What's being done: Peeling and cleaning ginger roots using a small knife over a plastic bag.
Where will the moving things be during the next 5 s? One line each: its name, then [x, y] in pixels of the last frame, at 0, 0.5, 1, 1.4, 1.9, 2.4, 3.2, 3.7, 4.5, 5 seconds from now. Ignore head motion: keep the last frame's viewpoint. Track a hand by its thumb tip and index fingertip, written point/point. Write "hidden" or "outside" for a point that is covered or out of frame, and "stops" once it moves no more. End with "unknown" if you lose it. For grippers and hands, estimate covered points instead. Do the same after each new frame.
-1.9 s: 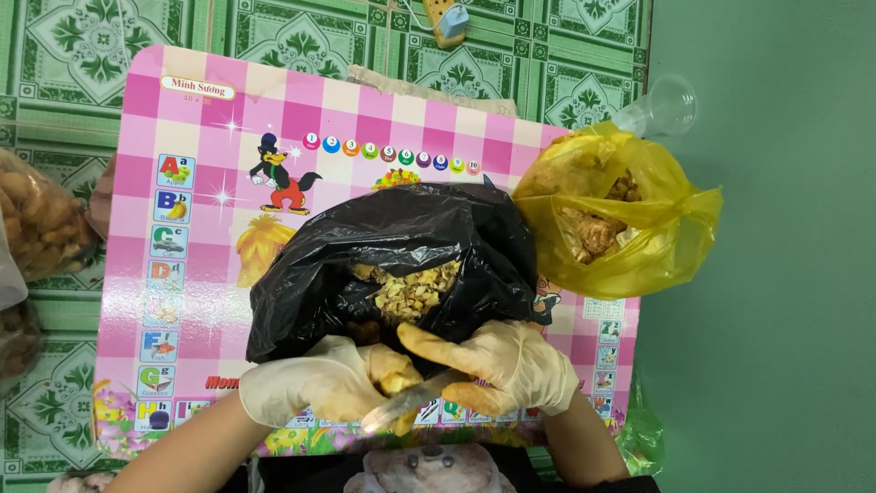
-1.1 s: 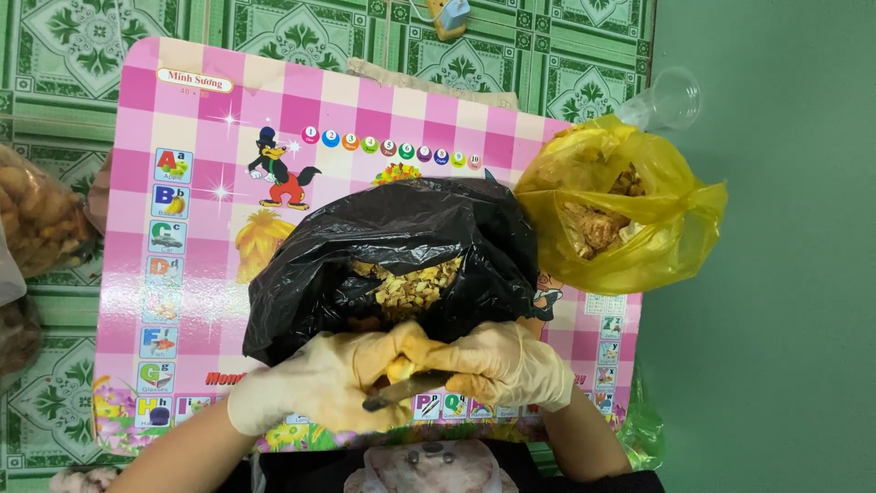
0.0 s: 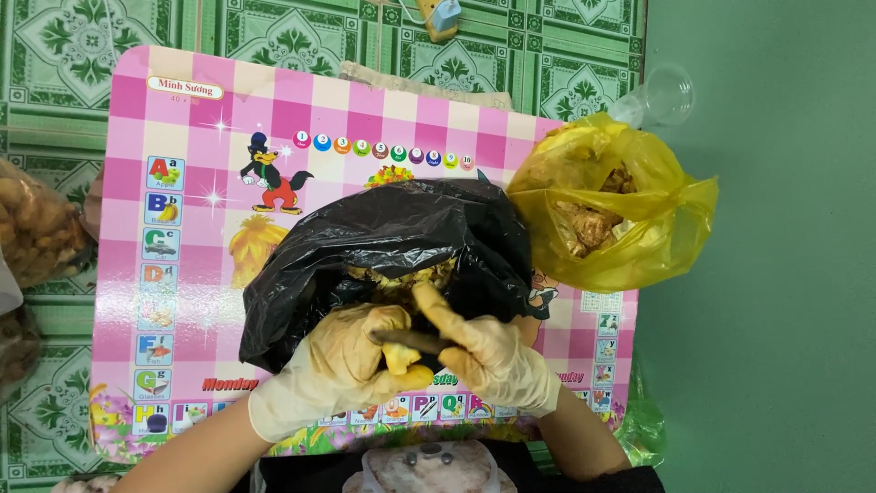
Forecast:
small knife with yellow handle: [418, 341] [413, 366] [421, 360] [410, 366] [426, 302] [429, 301] [452, 281] [465, 328] [443, 303] [445, 309]
peeled yellow ginger piece: [398, 357] [401, 355] [400, 363] [400, 357] [403, 350] [401, 318] [378, 296] [146, 329] outside hidden
left hand: [426, 374]/[401, 345] [421, 397]/[416, 344] [428, 392]/[401, 359] [430, 391]/[419, 357] [432, 363]/[408, 331] [420, 352]/[414, 274] [380, 307]/[386, 270] [418, 308]/[437, 298] outside unknown
right hand: [443, 354]/[435, 294] [437, 374]/[423, 301] [449, 364]/[437, 295] [434, 369]/[424, 306] [446, 334]/[443, 293] [452, 333]/[435, 286] [469, 311]/[445, 282] [479, 314]/[464, 362] [426, 321]/[433, 304] [428, 325]/[430, 304]

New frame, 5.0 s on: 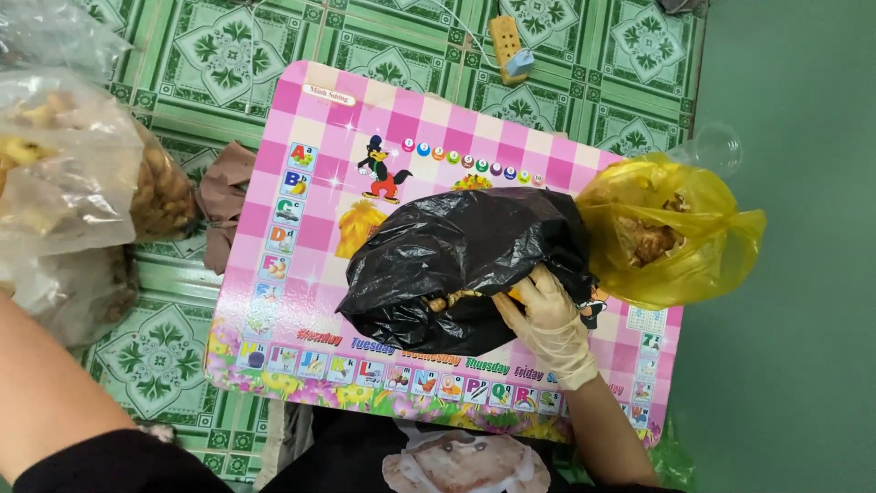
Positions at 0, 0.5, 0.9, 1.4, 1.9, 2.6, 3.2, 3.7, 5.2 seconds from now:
black plastic bag of peelings: [465, 267] [465, 267] [465, 267] [465, 267] [465, 267] [429, 258] [461, 255] [461, 252] [485, 259]
right hand: [497, 292]/[502, 274] [544, 326]/[539, 302] [474, 365]/[484, 347] [520, 331]/[512, 289] [682, 315]/[605, 185] [575, 366]/[544, 358] [497, 339]/[499, 327] [515, 354]/[506, 347] [656, 432]/[657, 418]

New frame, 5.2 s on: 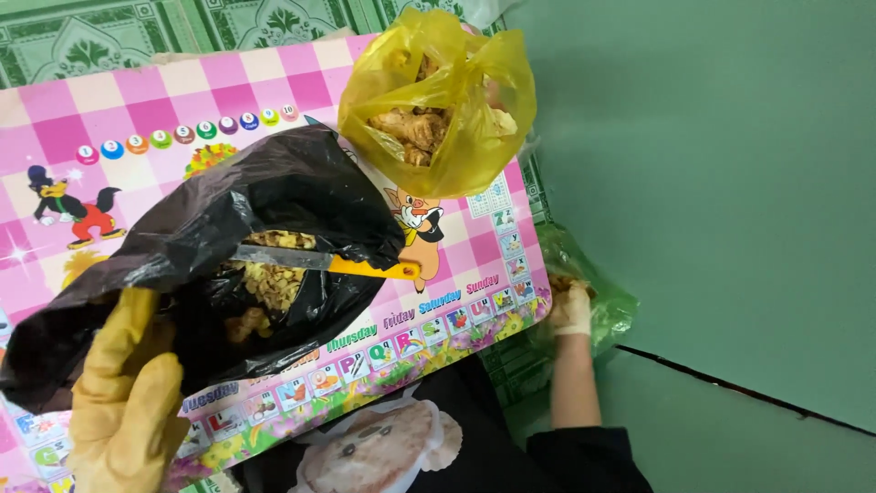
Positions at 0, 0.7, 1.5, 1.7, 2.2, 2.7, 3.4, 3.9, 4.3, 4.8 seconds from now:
small knife with yellow handle: [326, 262] [326, 262] [328, 276] [311, 280] [311, 180] [279, 212] [300, 249] [290, 276] [302, 262] [312, 259]
black plastic bag of peelings: [226, 267] [195, 285] [191, 297] [226, 273] [202, 244] [228, 220] [220, 238] [192, 248] [191, 252] [221, 240]
left hand: [173, 367]/[149, 288] [248, 342]/[145, 317] [99, 322]/[117, 355] [125, 341]/[168, 322] [308, 351]/[191, 259] [247, 288]/[241, 236] [202, 326]/[213, 325] [171, 323]/[162, 311] [192, 307]/[156, 286] [223, 289]/[203, 311]
right hand: [558, 288]/[554, 275] [297, 332]/[267, 317] [348, 302]/[311, 270] [315, 323]/[274, 278] [310, 214]/[283, 162] [327, 249]/[259, 212] [291, 285]/[251, 227] [247, 300]/[261, 322] [269, 289]/[252, 268] [290, 303]/[257, 247]

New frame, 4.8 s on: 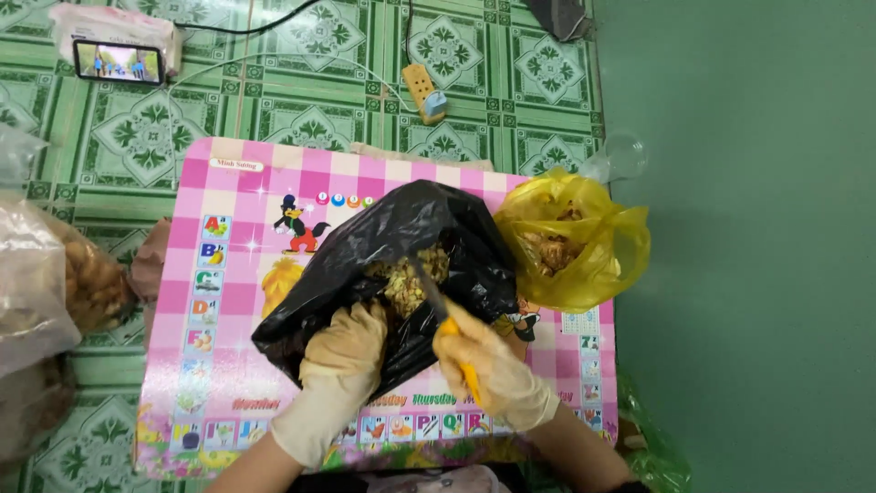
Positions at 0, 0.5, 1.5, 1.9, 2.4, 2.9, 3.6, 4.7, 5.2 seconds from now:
small knife with yellow handle: [443, 318] [432, 305] [420, 293] [406, 323] [408, 318] [400, 316] [403, 315] [400, 307] [403, 295]
black plastic bag of peelings: [390, 281] [386, 287] [386, 260] stops
left hand: [384, 316]/[365, 327] [392, 298]/[400, 290] [402, 344]/[401, 311] [402, 343]/[404, 321] [400, 335]/[414, 322] [379, 326]/[405, 326] [388, 323]/[399, 316] [393, 329]/[394, 314] [388, 309]/[390, 305]
right hand: [444, 342]/[434, 294] [440, 309]/[425, 331] [447, 317]/[433, 287] [441, 324]/[427, 313] [429, 321]/[429, 324] [418, 323]/[419, 325] [414, 321]/[420, 325] [404, 324]/[413, 323] [425, 306]/[418, 301]

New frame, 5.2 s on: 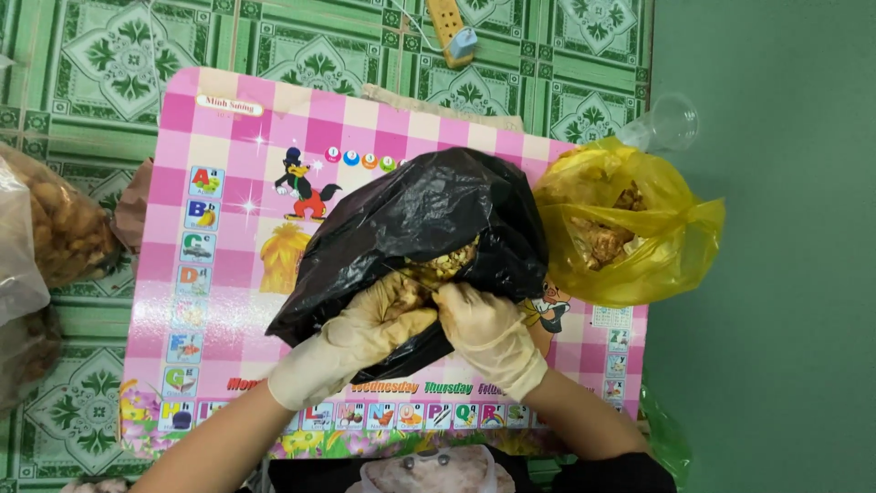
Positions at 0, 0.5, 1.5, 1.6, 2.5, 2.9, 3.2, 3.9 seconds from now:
small knife with yellow handle: [427, 285] [404, 300] [391, 299] [395, 298] [405, 315] [401, 307] [437, 283] [408, 325]
knobby brown ginger root: [408, 294] [409, 288] [399, 308] [401, 313] [401, 301] [394, 320] [403, 301] [403, 302]
left hand: [405, 293]/[407, 287] [409, 301]/[422, 294] [412, 315]/[406, 302] [409, 319]/[404, 303] [407, 295]/[402, 297] [416, 308]/[398, 304] [414, 328]/[426, 302] [419, 306]/[430, 303]
right hand: [452, 300]/[444, 293] [431, 322]/[421, 268] [424, 330]/[412, 285] [426, 332]/[413, 286] [433, 332]/[419, 278] [438, 324]/[409, 295] [447, 305]/[435, 268] [436, 343]/[421, 286]

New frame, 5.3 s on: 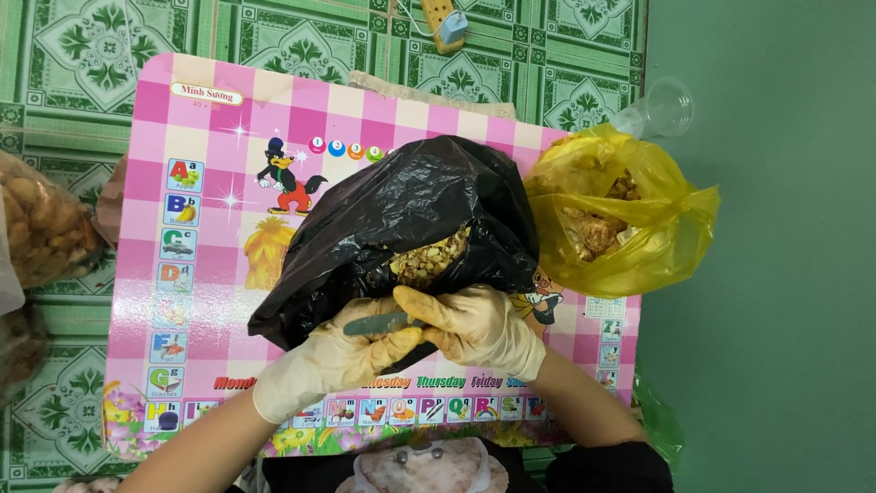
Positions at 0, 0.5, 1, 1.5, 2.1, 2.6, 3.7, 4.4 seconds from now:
small knife with yellow handle: [389, 323] [420, 278] [406, 340] [400, 344] [410, 333] [402, 347] [400, 323] [394, 293]
knobby brown ginger root: [391, 311] [394, 312] [400, 320] [391, 334] [398, 317] [401, 328] [396, 303] [387, 316]
left hand: [390, 308]/[400, 309] [415, 325]/[406, 319] [408, 322]/[390, 335] [412, 324]/[412, 331] [412, 311]/[408, 314] [419, 327]/[415, 327] [387, 292]/[405, 294] [394, 311]/[405, 302]
right hand: [439, 331]/[415, 294] [450, 281]/[432, 283] [438, 337]/[405, 276] [450, 355]/[415, 321] [442, 335]/[420, 282] [434, 342]/[409, 297] [430, 330]/[405, 274] [415, 315]/[400, 279]

